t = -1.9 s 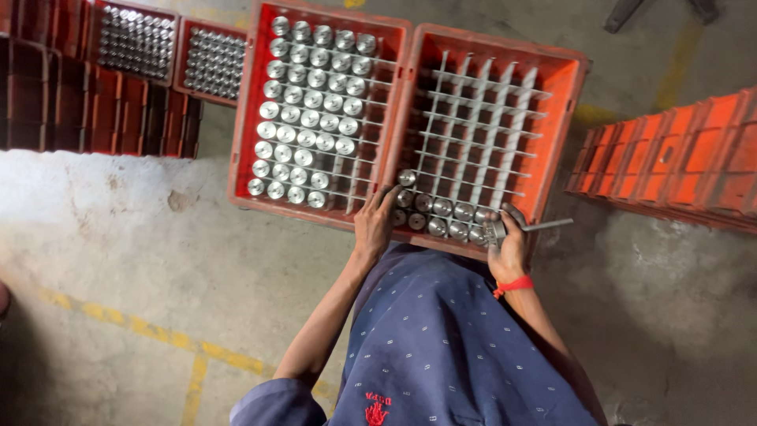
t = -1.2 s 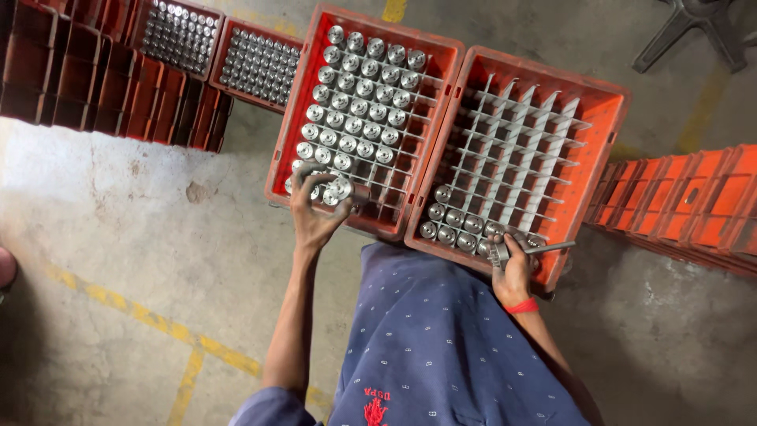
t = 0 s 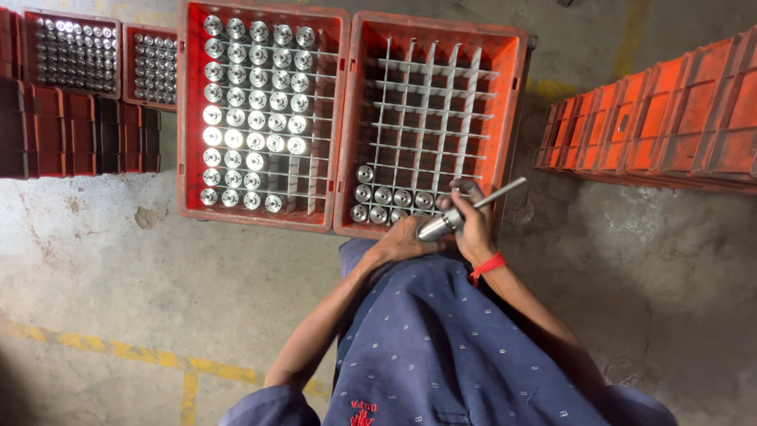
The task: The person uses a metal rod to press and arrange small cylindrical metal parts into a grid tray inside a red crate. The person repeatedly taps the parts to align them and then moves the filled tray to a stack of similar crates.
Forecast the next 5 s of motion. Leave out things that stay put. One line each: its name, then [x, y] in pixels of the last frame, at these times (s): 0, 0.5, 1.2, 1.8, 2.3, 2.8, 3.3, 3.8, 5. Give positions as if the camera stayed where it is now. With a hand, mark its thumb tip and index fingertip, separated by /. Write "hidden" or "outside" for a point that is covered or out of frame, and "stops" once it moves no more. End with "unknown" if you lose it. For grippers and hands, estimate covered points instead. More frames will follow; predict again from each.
metal rod gauge with pinned head: [472, 208] [487, 206] [444, 210] [454, 202] [475, 226] [493, 208] [479, 212] [456, 205] [507, 203]
small metal cylinder: [433, 230] [384, 174] [378, 178] stops
small metal cylinder: [273, 204] [273, 204] [265, 195] [393, 215] [442, 239] [413, 218] [400, 181] stops
small metal cylinder: [297, 146] [297, 146] [297, 146] [297, 146] [297, 146] [297, 146] [297, 146] [285, 150] [417, 208]
left hand: [438, 248]/[435, 228] [370, 196]/[379, 181] [305, 214]/[284, 202] [405, 223]/[397, 206] [443, 253]/[439, 228] [425, 236]/[411, 204] [346, 192]/[350, 176] [308, 158]/[288, 140] [427, 223]/[418, 189]
right hand: [455, 194]/[453, 189] [477, 184]/[474, 181] [420, 217]/[418, 197] [435, 226]/[440, 197] [452, 249]/[457, 215] [472, 220]/[477, 192] [467, 221]/[468, 206] [441, 218]/[440, 198] [482, 212]/[490, 190]

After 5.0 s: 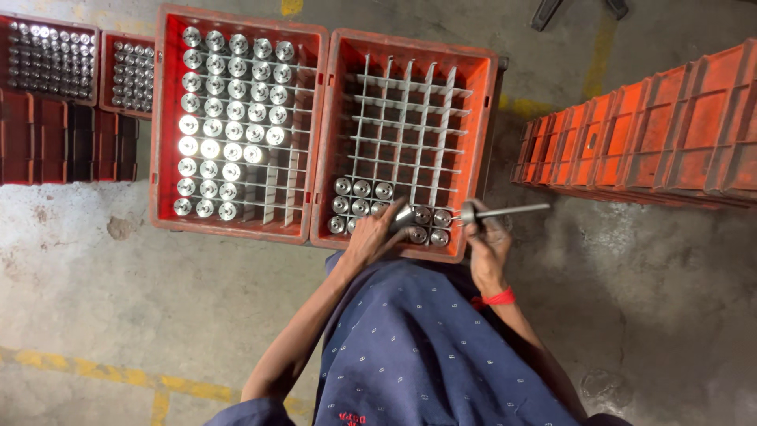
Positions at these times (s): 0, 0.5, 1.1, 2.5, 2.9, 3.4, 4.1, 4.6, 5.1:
metal rod gauge with pinned head: [490, 213] [477, 226] [447, 224] [492, 227] [469, 229] [443, 218] [443, 226] [514, 216] [478, 223]
small metal cylinder: [401, 218] [404, 193] stops
small metal cylinder: [253, 154] [253, 154] [233, 159] [423, 197] stops
small metal cylinder: [276, 136] [276, 136] [276, 136] [276, 136] [276, 136] [258, 158] [414, 245] [443, 199] [445, 197]
left hand: [412, 233]/[403, 199] [334, 203]/[338, 188] [255, 174]/[237, 153] [395, 225]/[414, 201] [292, 146]/[273, 125] [289, 179]/[287, 147] [425, 261]/[420, 239] [414, 224]/[441, 204] [275, 136]/[256, 113]
right hand: [465, 222]/[473, 200] [456, 234]/[463, 212] [427, 236]/[435, 213] [473, 238]/[479, 220] [449, 238]/[453, 219] [424, 232]/[429, 208] [432, 248]/[432, 219] [493, 227]/[501, 207] [461, 231]/[463, 215]

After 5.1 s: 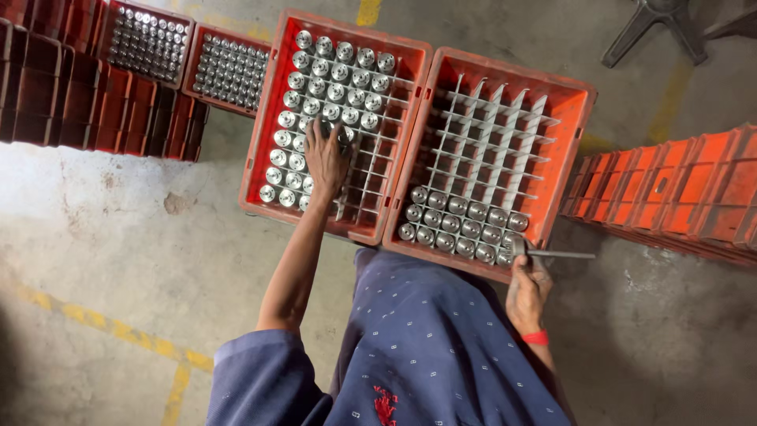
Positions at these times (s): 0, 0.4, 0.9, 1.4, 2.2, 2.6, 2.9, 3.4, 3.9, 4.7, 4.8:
metal rod gauge with pinned head: [538, 252] [513, 250] [488, 245] [540, 237] [521, 247] [503, 247] [487, 233] [498, 242] [535, 241] [502, 246] [494, 236]
small metal cylinder: [345, 135] [337, 147] [453, 255] [449, 227] [425, 177] stops
small metal cylinder: [369, 121] [369, 121] [369, 121] [369, 121] [370, 120] [359, 149] [439, 240] [464, 256] [447, 183] stops
small metal cylinder: [350, 116] [350, 116] [350, 116] [350, 116] [350, 116] [350, 116] [350, 116] [350, 116] [350, 116] [344, 138] [366, 159]
left hand: [352, 141]/[340, 117] [334, 171]/[333, 136] [459, 270]/[454, 249] [454, 240]/[444, 210] [384, 124]/[365, 101] [383, 166]/[371, 141] [446, 251]/[440, 225] [470, 276]/[468, 248] [411, 200]/[434, 180] [361, 151]/[344, 129] [396, 161]/[386, 163]
right hand: [519, 258]/[523, 242] [491, 260]/[499, 239] [468, 264]/[474, 232] [517, 247]/[522, 225] [497, 254]/[505, 234] [481, 254]/[487, 233] [467, 249]/[472, 224] [484, 258]/[484, 231] [518, 251]/[518, 238] [484, 256]/[488, 236] [473, 245]/[475, 225]

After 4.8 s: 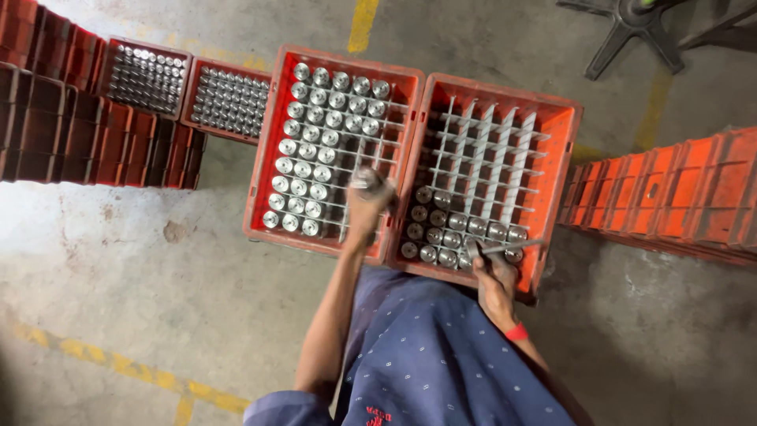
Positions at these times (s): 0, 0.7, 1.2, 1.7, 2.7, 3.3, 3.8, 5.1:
metal rod gauge with pinned head: [493, 248] [500, 258] [544, 256] [531, 271] [491, 263] [555, 246] [536, 272] [513, 258]
small metal cylinder: [365, 181] [467, 274] [458, 203] stops
small metal cylinder: [370, 127] [370, 127] [370, 127] [373, 126] [460, 273] [474, 209] [482, 208] [482, 208]
small metal cylinder: [352, 123] [352, 123] [352, 123] [352, 123] [352, 123] [352, 123] [353, 123] [468, 268]
left hand: [394, 181]/[384, 183] [477, 291]/[467, 262] [429, 220]/[451, 201] [383, 132]/[369, 108] [467, 286]/[465, 267] [437, 222]/[477, 205] [360, 136]/[344, 110] [467, 277]/[465, 258]
right hand: [474, 258]/[474, 239] [486, 276]/[485, 250] [521, 267]/[526, 246] [514, 278]/[514, 265] [473, 285]/[475, 250] [533, 254]/[541, 235] [517, 277]/[520, 260] [495, 274]/[497, 248]

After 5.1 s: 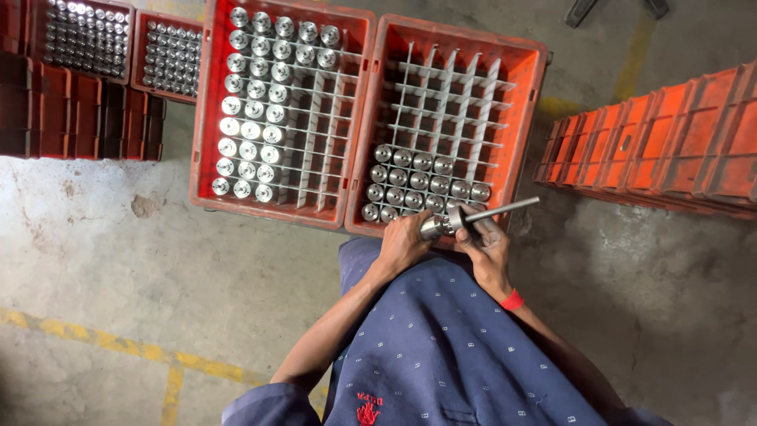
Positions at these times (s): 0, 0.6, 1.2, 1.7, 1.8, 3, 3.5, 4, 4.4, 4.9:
metal rod gauge with pinned head: [478, 215] [531, 200] [518, 225] [496, 233] [493, 235] [545, 201] [521, 224] [503, 236] [462, 202] [457, 222]
small metal cylinder: [433, 228] [452, 191] [464, 169] stops
small metal cylinder: [326, 58] [326, 58] [326, 58] [327, 57] [318, 71] [481, 174] stops
small metal cylinder: [305, 54] [305, 54] [305, 54] [305, 54] [305, 54] [305, 54] [305, 54] [300, 50] [380, 180] [423, 236]
left hand: [434, 237]/[432, 218] [449, 211]/[444, 177] [346, 92]/[342, 74] [339, 71]/[321, 40] [338, 87]/[310, 59] [452, 193]/[477, 159] [350, 102]/[346, 91] [317, 62]/[298, 44] [403, 184]/[399, 179] [430, 251]/[429, 230]
right hand: [459, 233]/[463, 206] [514, 207]/[519, 189] [498, 229]/[500, 216] [477, 239]/[478, 226] [474, 240]/[475, 230] [523, 204]/[527, 192] [502, 233]/[505, 217] [484, 242]/[490, 226] [443, 218]/[450, 193] [441, 245]/[441, 212]

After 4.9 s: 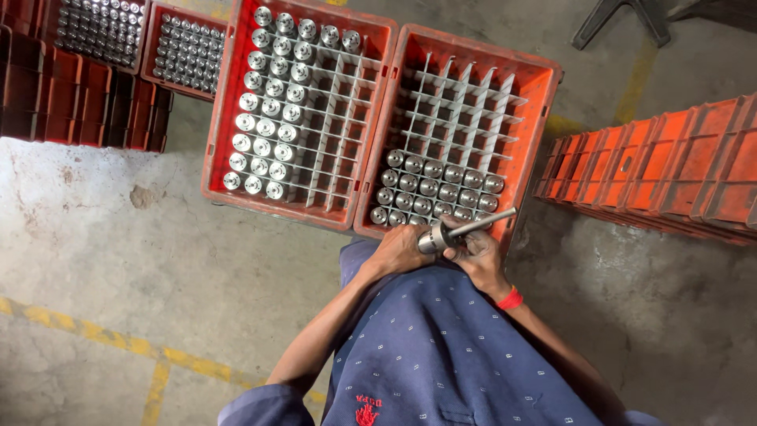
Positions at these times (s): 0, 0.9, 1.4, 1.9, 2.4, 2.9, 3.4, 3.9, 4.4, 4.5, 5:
metal rod gauge with pinned head: [464, 230] [512, 224] [503, 248] [480, 224] [458, 222] [507, 206] [497, 237] [492, 246] [455, 216] [455, 222] [526, 200]
small metal cylinder: [429, 241] [397, 140] stops
small metal cylinder: [350, 40] [350, 40] [355, 41] [378, 144] [427, 233] [417, 144] stops
small metal cylinder: [329, 35] [329, 35] [329, 35] [329, 35] [329, 35] [329, 35] [330, 37] [318, 61] [417, 227] [420, 233] [433, 157]
left hand: [435, 257]/[434, 236] [374, 143]/[394, 125] [354, 49]/[349, 24] [404, 154]/[397, 154] [429, 249]/[432, 227] [396, 168]/[417, 139] [339, 60]/[323, 26] [344, 80]/[316, 54] [425, 241]/[421, 223] [431, 247]/[428, 228] [409, 174]/[422, 143]
right hand: [446, 252]/[447, 219] [494, 230]/[493, 218] [484, 252]/[488, 238] [459, 233]/[464, 214] [439, 242]/[443, 211] [487, 213]/[487, 197] [479, 242]/[485, 226] [474, 249]/[475, 234] [436, 232]/[442, 205] [436, 242]/[441, 211] [505, 205]/[506, 190]

